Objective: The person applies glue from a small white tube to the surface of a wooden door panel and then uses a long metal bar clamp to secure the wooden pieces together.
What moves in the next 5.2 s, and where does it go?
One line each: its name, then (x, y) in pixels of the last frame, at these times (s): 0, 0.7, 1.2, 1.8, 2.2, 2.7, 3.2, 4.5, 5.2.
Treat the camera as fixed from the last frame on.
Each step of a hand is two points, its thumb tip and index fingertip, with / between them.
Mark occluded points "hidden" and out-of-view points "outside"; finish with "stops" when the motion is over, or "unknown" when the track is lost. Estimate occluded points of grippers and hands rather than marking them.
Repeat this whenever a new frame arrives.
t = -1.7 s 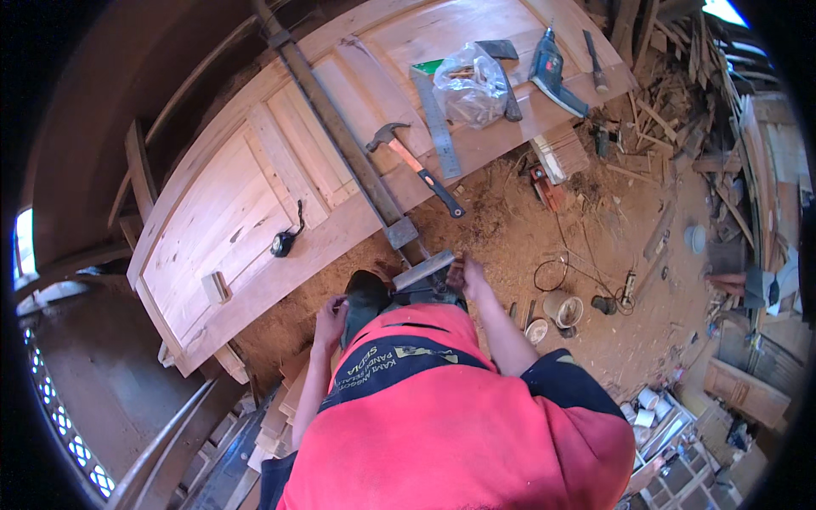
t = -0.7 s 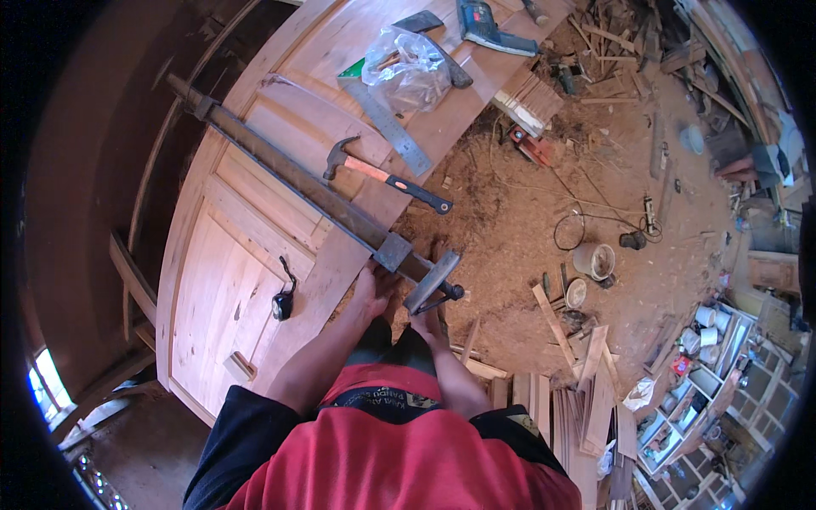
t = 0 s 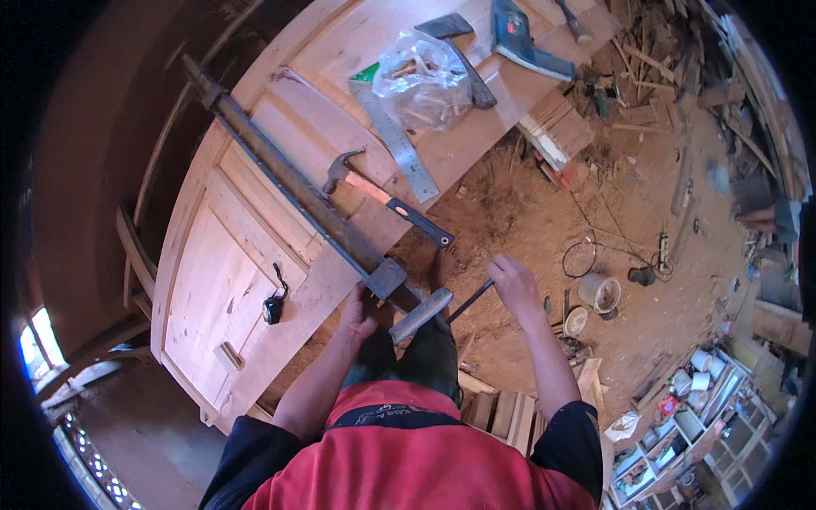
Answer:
long metal bar clamp: (296, 189) (324, 154) (332, 158) (351, 155) (366, 160) (361, 158) (351, 114) (242, 249) (210, 306)
small pale wooden block: hidden hidden hidden hidden hidden (207, 165) hidden (268, 332) (216, 381)
left hand: (364, 279)/(377, 276) (372, 279)/(378, 274) (282, 291)/(278, 284) (221, 122)/(218, 121) (237, 117)/(245, 117) (198, 169)/(200, 163) (337, 226)/(339, 223) (253, 318)/(253, 307) (197, 368)/(200, 366)
right hand: (493, 278)/(490, 273) (461, 309)/(453, 297) (458, 295)/(452, 293) (455, 327)/(463, 316) (452, 327)/(463, 319) (448, 316)/(458, 306) (453, 310)/(457, 298) (393, 340)/(390, 329) (274, 411)/(280, 411)

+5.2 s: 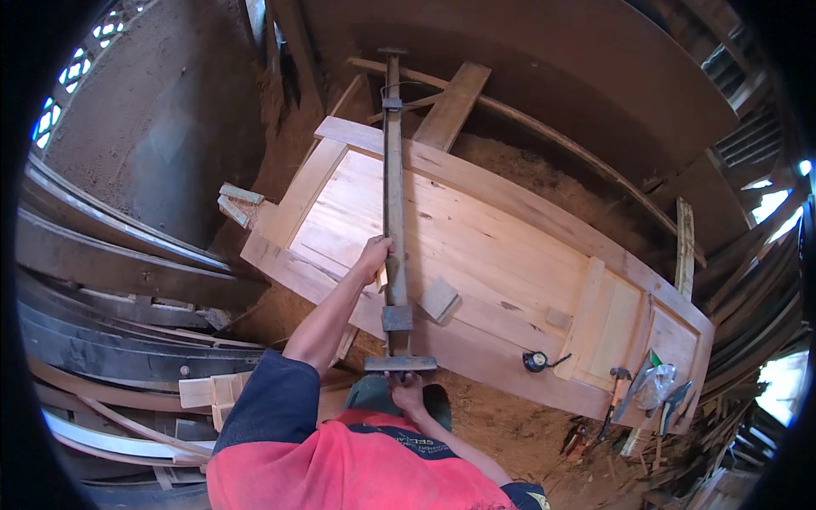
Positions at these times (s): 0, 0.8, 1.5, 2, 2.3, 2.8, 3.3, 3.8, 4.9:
long metal bar clamp: (394, 204) (342, 208) (358, 215) (376, 221) (376, 221) (376, 221) (356, 229) (355, 233) (395, 235)
small pale wooden block: (381, 277) (298, 291) (292, 302) (288, 310) (292, 277) (300, 226) (317, 129) (350, 122) hidden
left hand: (390, 244)/(393, 247) (332, 268)/(307, 255) (303, 277)/(289, 262) (275, 279)/(287, 288) (272, 272)/(276, 268) (295, 225)/(294, 217) (321, 129)/(319, 129) (350, 121)/(345, 115) (318, 368)/(308, 358)
right hand: (385, 371)/(386, 376) (284, 365)/(291, 364) (289, 372)/(291, 366) (285, 312)/(291, 309) (298, 275)/(302, 276) (309, 224)/(309, 229) (344, 189)/(358, 188) (347, 189)/(356, 187) (315, 197)/(320, 193)

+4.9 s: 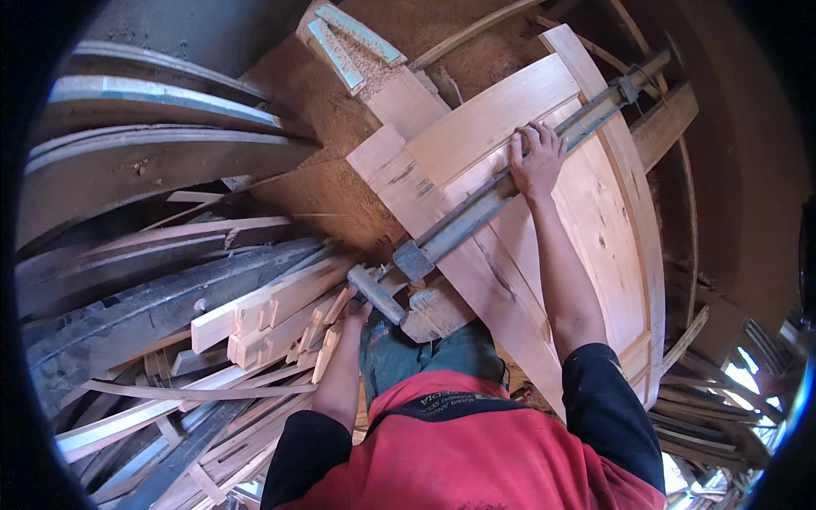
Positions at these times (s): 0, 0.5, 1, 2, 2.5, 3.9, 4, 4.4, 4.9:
long metal bar clamp: (516, 176) (529, 171) (522, 171) (526, 175) (523, 173) (545, 148) (546, 146) (547, 146) (590, 130)
small pale wooden block: hidden hidden hidden hidden (351, 334) (599, 63) (597, 73) hidden hidden
left hand: (375, 296)/(365, 276) (387, 323)/(390, 328) (322, 271)/(340, 265) (338, 293)/(372, 303) (311, 306)/(334, 294) (601, 55)/(597, 50) (600, 64)/(594, 60) (593, 77)/(591, 79) (590, 85)/(587, 84)
right hand: (519, 137)/(523, 131) (523, 140)/(526, 133) (522, 140)/(526, 133) (524, 139)/(527, 133) (520, 141)/(524, 134) (511, 190)/(508, 174) (510, 194)/(508, 171) (507, 209)/(507, 169) (628, 131)/(635, 130)

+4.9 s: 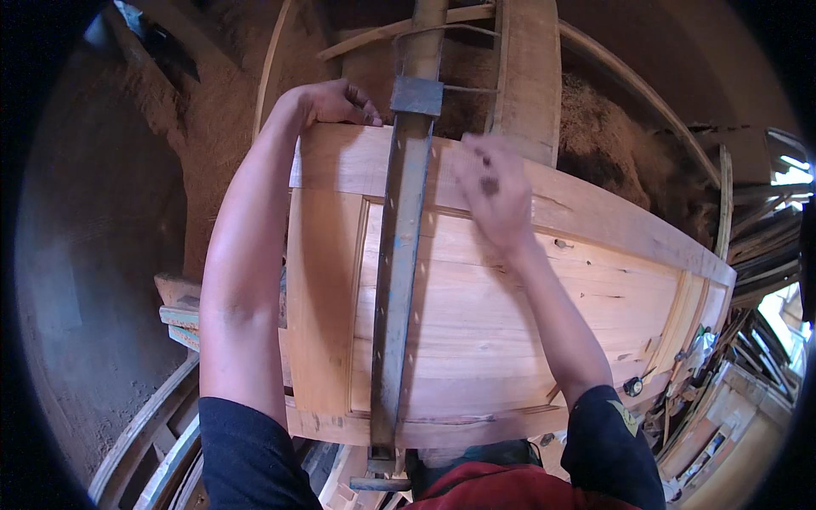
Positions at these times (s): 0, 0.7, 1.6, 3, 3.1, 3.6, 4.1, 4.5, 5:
long metal bar clamp: (399, 255) (399, 248) (407, 243) (354, 244) (360, 233) (360, 281) (348, 328) (377, 308) (378, 301)
left hand: (375, 126)/(376, 124) (375, 129)/(378, 127) (385, 129)/(384, 127) (382, 380)/(369, 361) (383, 376)/(371, 356) (395, 440)/(388, 431) (422, 480)/(409, 476) (384, 439)/(359, 437) (384, 423)/(383, 416)
right hand: (454, 176)/(466, 150) outside outside (548, 402)/(556, 393) (574, 406)/(580, 397) (622, 366)/(630, 356) (631, 339)/(642, 324) (485, 418)/(477, 408) (383, 407)/(371, 402)

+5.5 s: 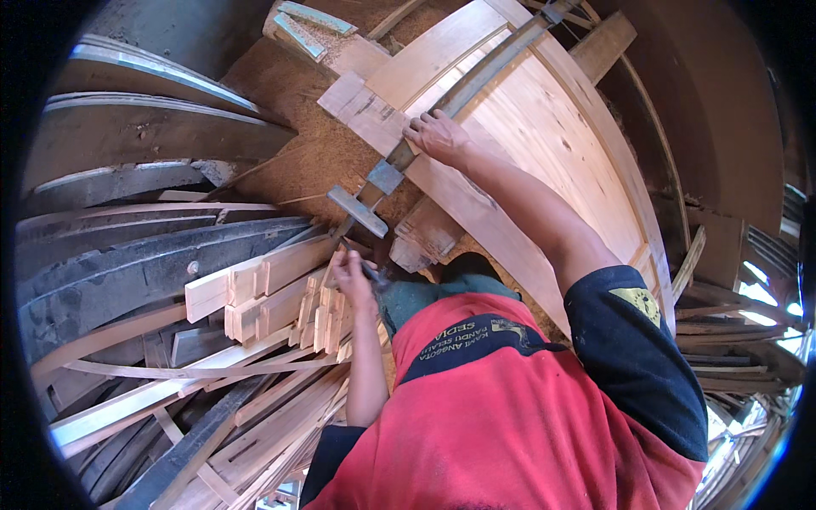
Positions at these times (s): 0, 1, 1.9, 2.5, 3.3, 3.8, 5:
long metal bar clamp: (465, 89) (461, 93) (459, 96) (459, 96) (459, 96) (459, 96) (426, 117)
small flat tan wooden block: hidden hidden (362, 147) (357, 159) (368, 165) (366, 153) hidden
left hand: (346, 254)/(347, 251) (257, 238)/(264, 231) (347, 144)/(339, 132) (363, 155)/(358, 151) (371, 163)/(375, 160) (368, 153)/(374, 148) (333, 231)/(332, 223)
right hand: (420, 137)/(410, 132) (409, 137)/(409, 136) (385, 176)/(404, 145) (435, 176)/(442, 167) (405, 190)/(416, 167) (403, 183)/(415, 156) (403, 183)/(415, 157)

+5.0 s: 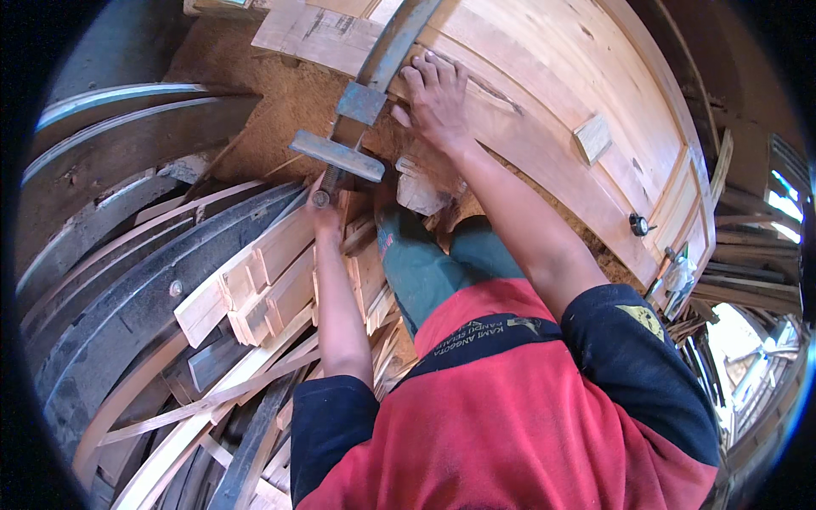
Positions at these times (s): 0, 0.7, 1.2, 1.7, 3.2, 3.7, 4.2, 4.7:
long metal bar clamp: (408, 23) (423, 14) (423, 14) (423, 14) (428, 14) (425, 6) outside outside
left hand: (328, 187)/(325, 177) (345, 88)/(349, 83) (355, 88)/(357, 84) (353, 90)/(355, 86) (366, 201)/(364, 195) (374, 213)/(368, 214) (234, 190)/(233, 182) (298, 195)/(328, 184)

